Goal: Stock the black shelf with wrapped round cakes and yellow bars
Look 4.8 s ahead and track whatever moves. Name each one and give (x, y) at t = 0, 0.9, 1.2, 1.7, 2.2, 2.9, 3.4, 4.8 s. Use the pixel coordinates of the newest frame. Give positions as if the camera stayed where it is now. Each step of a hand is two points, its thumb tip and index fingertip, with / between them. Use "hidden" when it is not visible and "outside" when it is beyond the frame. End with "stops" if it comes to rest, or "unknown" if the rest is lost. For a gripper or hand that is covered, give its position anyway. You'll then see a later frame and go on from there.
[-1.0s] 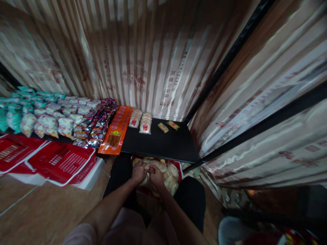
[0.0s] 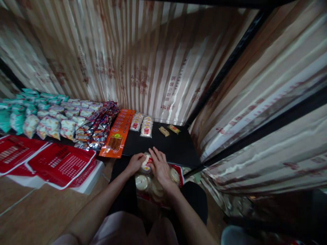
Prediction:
wrapped round cake with red label: (147, 163) (140, 148) (138, 140) (137, 131) (136, 128) stops
left hand: (146, 156)/(147, 161) (137, 146)/(136, 144) (134, 141)/(132, 136) (135, 134)/(131, 126) (136, 132)/(131, 124) (136, 135)/(137, 129) (139, 147)/(143, 144) (146, 178)/(150, 175)
right hand: (153, 163)/(150, 150) (143, 148)/(144, 148) (140, 140)/(139, 141) (140, 133)/(140, 132) (139, 131)/(140, 130) (140, 135)/(137, 132) (145, 146)/(141, 145) (154, 169)/(153, 171)

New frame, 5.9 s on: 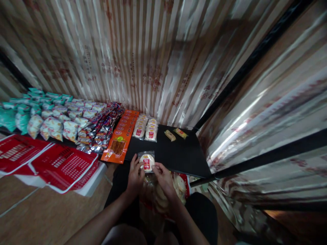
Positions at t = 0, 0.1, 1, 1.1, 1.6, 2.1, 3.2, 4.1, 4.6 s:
wrapped round cake with red label: (147, 163) (145, 159) (138, 137) stops
wrapped round cake with red label: hidden hidden hidden hidden hidden hidden (148, 186) (158, 173) (156, 169)
left hand: (141, 168)/(145, 164) (141, 164)/(144, 160) (138, 149)/(139, 139) (138, 148)/(139, 139) (140, 146)/(139, 139) (142, 157)/(146, 153) (143, 182)/(146, 180) (148, 178)/(154, 172) (151, 169)/(155, 166)
right hand: (153, 166)/(152, 165) (150, 163)/(150, 163) (142, 141)/(141, 142) (142, 141)/(141, 141) (144, 142)/(143, 139) (153, 159)/(150, 156) (153, 182)/(151, 184) (162, 176)/(165, 166) (160, 168)/(161, 168)

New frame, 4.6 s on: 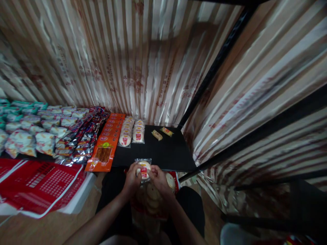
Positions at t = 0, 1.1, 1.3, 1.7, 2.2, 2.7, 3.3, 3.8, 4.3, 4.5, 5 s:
wrapped round cake with red label: (144, 171) (139, 141) stops
wrapped round cake with red label: hidden hidden hidden hidden hidden hidden (150, 183) (143, 180) (138, 183) (137, 185) (139, 175)
left hand: (138, 172)/(142, 168) (139, 153)/(140, 143) (139, 152)/(140, 143) (139, 152)/(140, 143) (146, 175)/(150, 173) (146, 184)/(148, 175) (145, 182)/(147, 181) (139, 182)/(140, 181) (140, 186)/(142, 186) (140, 184)/(141, 186) (134, 175)/(134, 168)
right hand: (147, 170)/(148, 169) (142, 141)/(143, 141) (142, 140)/(143, 140) (143, 141)/(144, 139) (157, 163)/(154, 159) (156, 182)/(152, 175) (157, 183)/(153, 177) (148, 183)/(148, 172) (144, 190)/(135, 175) (142, 190)/(136, 175) (139, 175)/(139, 171)

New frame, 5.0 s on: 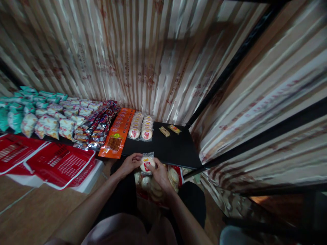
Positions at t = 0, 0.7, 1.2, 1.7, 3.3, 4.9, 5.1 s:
wrapped round cake with red label: (148, 164) (149, 150) (148, 142) (148, 139) stops
wrapped round cake with red label: hidden hidden hidden hidden (143, 178) (140, 172) (142, 171)
left hand: (144, 163)/(143, 158) (143, 147)/(144, 143) (144, 146)/(146, 139) (144, 145)/(147, 140) (142, 190)/(145, 180) (140, 171)/(140, 164) (141, 169)/(140, 163)
right hand: (148, 164)/(148, 161) (151, 150)/(151, 150) (151, 141)/(151, 143) (150, 141)/(151, 139) (148, 180)/(143, 175) (144, 173)/(144, 168) (146, 171)/(147, 167)

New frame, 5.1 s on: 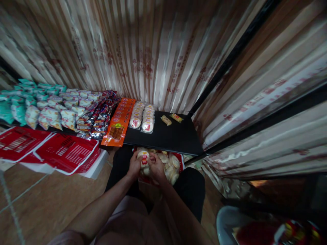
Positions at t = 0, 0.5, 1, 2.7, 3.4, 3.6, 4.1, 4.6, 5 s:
wrapped round cake with red label: (144, 158) (141, 150) (137, 132) (134, 127) stops
wrapped round cake with red label: hidden hidden hidden hidden (162, 163) (161, 162) (160, 158) (159, 155) (151, 162)
left hand: (143, 156)/(142, 151) (139, 148)/(140, 143) (136, 143)/(138, 133) (154, 163)/(158, 160) (157, 160)/(159, 157) (157, 159)/(159, 158) (158, 155)/(158, 156) (155, 151)/(157, 154) (154, 156)/(153, 159)
right hand: (148, 158)/(149, 154) (144, 150)/(143, 150) (142, 133)/(141, 134) (167, 162)/(163, 158) (165, 163)/(162, 157) (164, 162)/(162, 157) (165, 157)/(164, 152) (165, 154)/(167, 147) (157, 161)/(150, 149)

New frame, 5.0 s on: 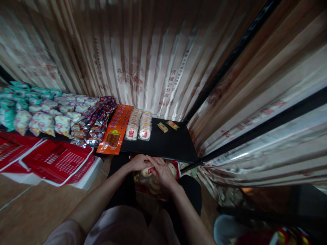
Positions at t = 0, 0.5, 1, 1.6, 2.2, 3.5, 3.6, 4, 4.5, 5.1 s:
wrapped round cake with red label: (148, 170) (143, 159) (144, 146) (145, 139) (146, 137) (145, 134) stops
left hand: (152, 164)/(150, 167) (143, 149)/(144, 150) (140, 150)/(143, 146) (142, 150)/(146, 142) (143, 148)/(145, 140) (146, 147)/(149, 140) (147, 152)/(151, 147) (156, 176)/(159, 169) (158, 179)/(162, 170) (160, 174)/(161, 165)
right hand: (154, 170)/(147, 157) (148, 160)/(147, 158) (148, 147)/(147, 148) (150, 142)/(151, 141) (150, 140)/(150, 139) (154, 143)/(154, 138) (156, 146)/(155, 142) (170, 170)/(171, 164) (169, 172)/(168, 167) (174, 167)/(171, 165)

